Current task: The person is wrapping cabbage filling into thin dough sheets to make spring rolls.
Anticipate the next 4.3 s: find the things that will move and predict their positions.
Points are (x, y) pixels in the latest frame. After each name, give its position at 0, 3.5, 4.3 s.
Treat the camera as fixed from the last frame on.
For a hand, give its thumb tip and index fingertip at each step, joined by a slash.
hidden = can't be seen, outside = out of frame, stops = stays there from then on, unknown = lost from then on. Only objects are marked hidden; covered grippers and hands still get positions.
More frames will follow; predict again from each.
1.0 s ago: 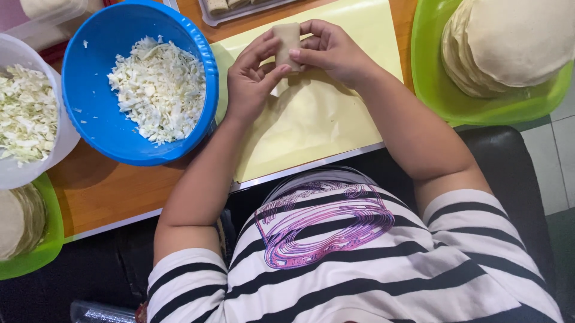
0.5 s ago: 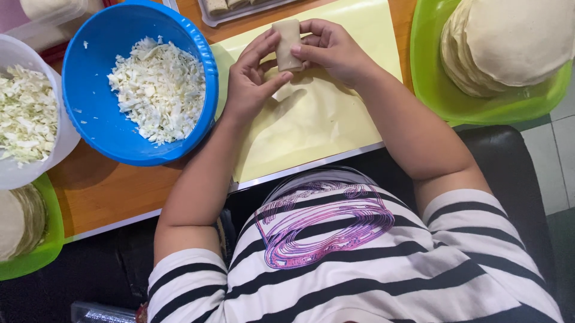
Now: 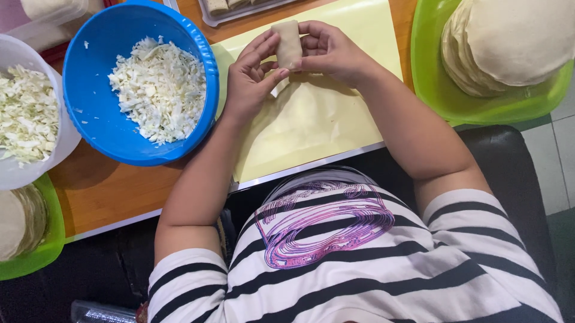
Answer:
rolled spring roll: (288, 45) hidden outside
left hand: (287, 73)/(278, 35) (292, 88)/(292, 61) (392, 59)/(406, 43)
right hand: (296, 64)/(286, 33) (315, 58)/(320, 35) unknown

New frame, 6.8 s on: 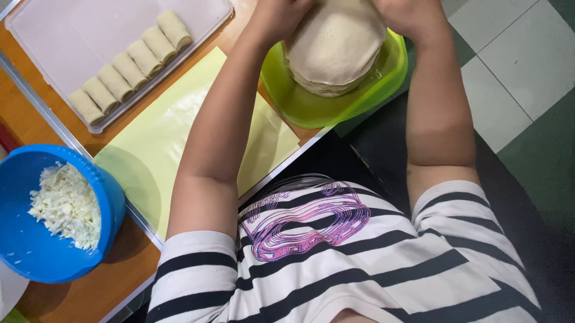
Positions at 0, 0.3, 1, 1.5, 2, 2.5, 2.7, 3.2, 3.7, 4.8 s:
thin round dough sheet: hidden hidden (336, 36) (328, 51) (225, 103) (148, 121) (153, 126) (151, 158) (155, 136) (182, 141)

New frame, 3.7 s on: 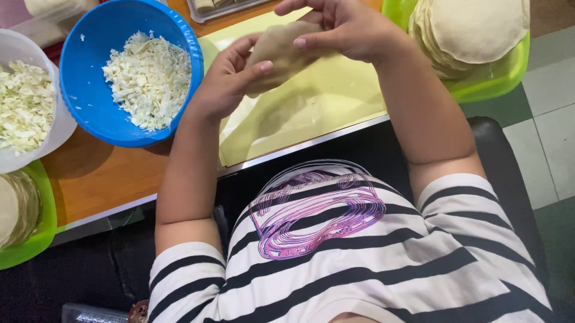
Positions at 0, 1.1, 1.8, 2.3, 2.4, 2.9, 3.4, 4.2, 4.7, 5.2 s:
thin round dough sheet: (282, 56) (283, 78) (296, 66) (294, 68) (293, 72) (295, 79) (301, 75) (304, 72) (306, 77) (305, 67)
left hand: (267, 64)/(276, 42) (258, 69)/(250, 24) (267, 43)/(265, 24) (263, 51)/(268, 30) (269, 55)/(269, 34) (276, 52)/(277, 43) (274, 45)/(276, 35) (275, 59)/(289, 36) (276, 55)/(287, 40) (279, 47)/(284, 30)
right hand: (299, 48)/(279, 13) (302, 51)/(291, 41) (311, 33)/(298, 17) (301, 34)/(298, 21) (298, 39)/(297, 26) (297, 50)/(301, 39) (307, 39)/(309, 29) (316, 43)/(308, 33) (317, 44)/(312, 29) (320, 32)/(310, 26)

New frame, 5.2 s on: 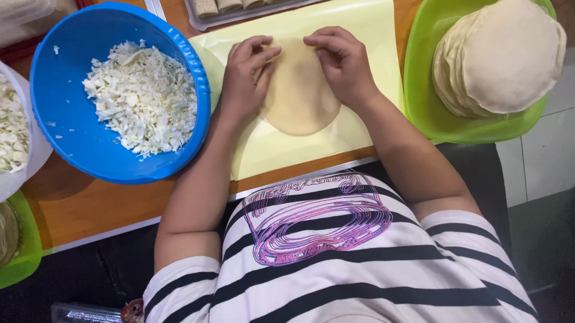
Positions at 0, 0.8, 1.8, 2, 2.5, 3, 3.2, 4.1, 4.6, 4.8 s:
thin round dough sheet: (299, 88) (282, 77) (282, 79) (282, 81) (285, 80) stops
left hand: (273, 65)/(279, 48) (275, 127)/(277, 114) (246, 86)/(232, 62) (248, 82)/(240, 66) (253, 61)/(240, 47) (243, 82)/(245, 65) (234, 107)/(239, 96) (278, 109)/(261, 61) (280, 112)/(263, 64) (274, 107)/(264, 65)
right hand: (318, 52)/(307, 45) (299, 120)/(297, 112) (315, 59)/(322, 45) (306, 59)/(314, 52) (305, 54)/(307, 44) (300, 97)/(298, 88) (286, 135)/(283, 121) (328, 90)/(339, 65) (317, 85)/(333, 58) (323, 78)/(337, 53)

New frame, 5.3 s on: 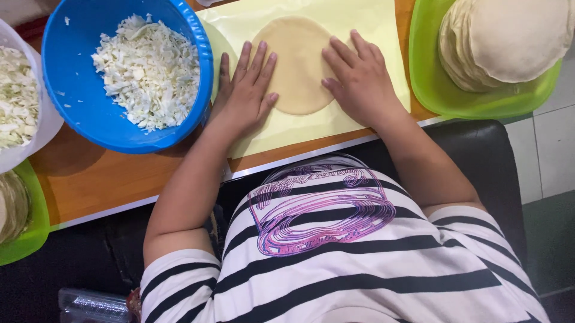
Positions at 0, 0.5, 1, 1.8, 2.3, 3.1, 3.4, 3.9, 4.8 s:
pinch of shredded cabbage: hidden hidden hidden hidden hidden (152, 80) (199, 51) (328, 80) (326, 82)
left hand: (277, 95)/(274, 53) (288, 97)/(290, 75) (298, 101)/(308, 68) (294, 94)/(302, 60) (294, 94)/(303, 65) (287, 89)/(300, 66) (292, 88)/(302, 69) (297, 88)/(302, 62) (316, 96)/(316, 85)
right hand: (325, 80)/(326, 50) (231, 66)/(208, 52) (155, 81)/(154, 82) (159, 71)/(156, 69) (165, 89)/(164, 89) (165, 85)/(157, 73) (215, 58)/(219, 54) (336, 81)/(330, 71) (335, 80)/(329, 70)

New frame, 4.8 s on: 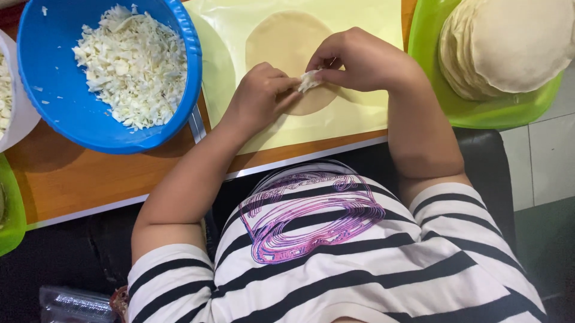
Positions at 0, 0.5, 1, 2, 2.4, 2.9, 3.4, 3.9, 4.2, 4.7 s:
small cabbage piece: hidden hidden (301, 71) (244, 102) hidden hidden hidden hidden hidden hidden
left hand: (299, 96)/(300, 84) (306, 90)/(302, 76) (287, 77)/(287, 71) (253, 76)/(250, 77) (302, 103)/(286, 59) (298, 110)/(281, 52) (292, 107)/(279, 52) (286, 90)/(298, 62) (282, 90)/(295, 59) (277, 86)/(287, 68)
right hand: (319, 80)/(313, 69) (315, 82)/(310, 74) (318, 74)/(311, 67) (317, 81)/(304, 67) (319, 74)/(301, 64) (320, 67)/(305, 55) (321, 97)/(314, 61) (327, 105)/(327, 99) (314, 88)/(312, 81) (308, 82)/(301, 68)

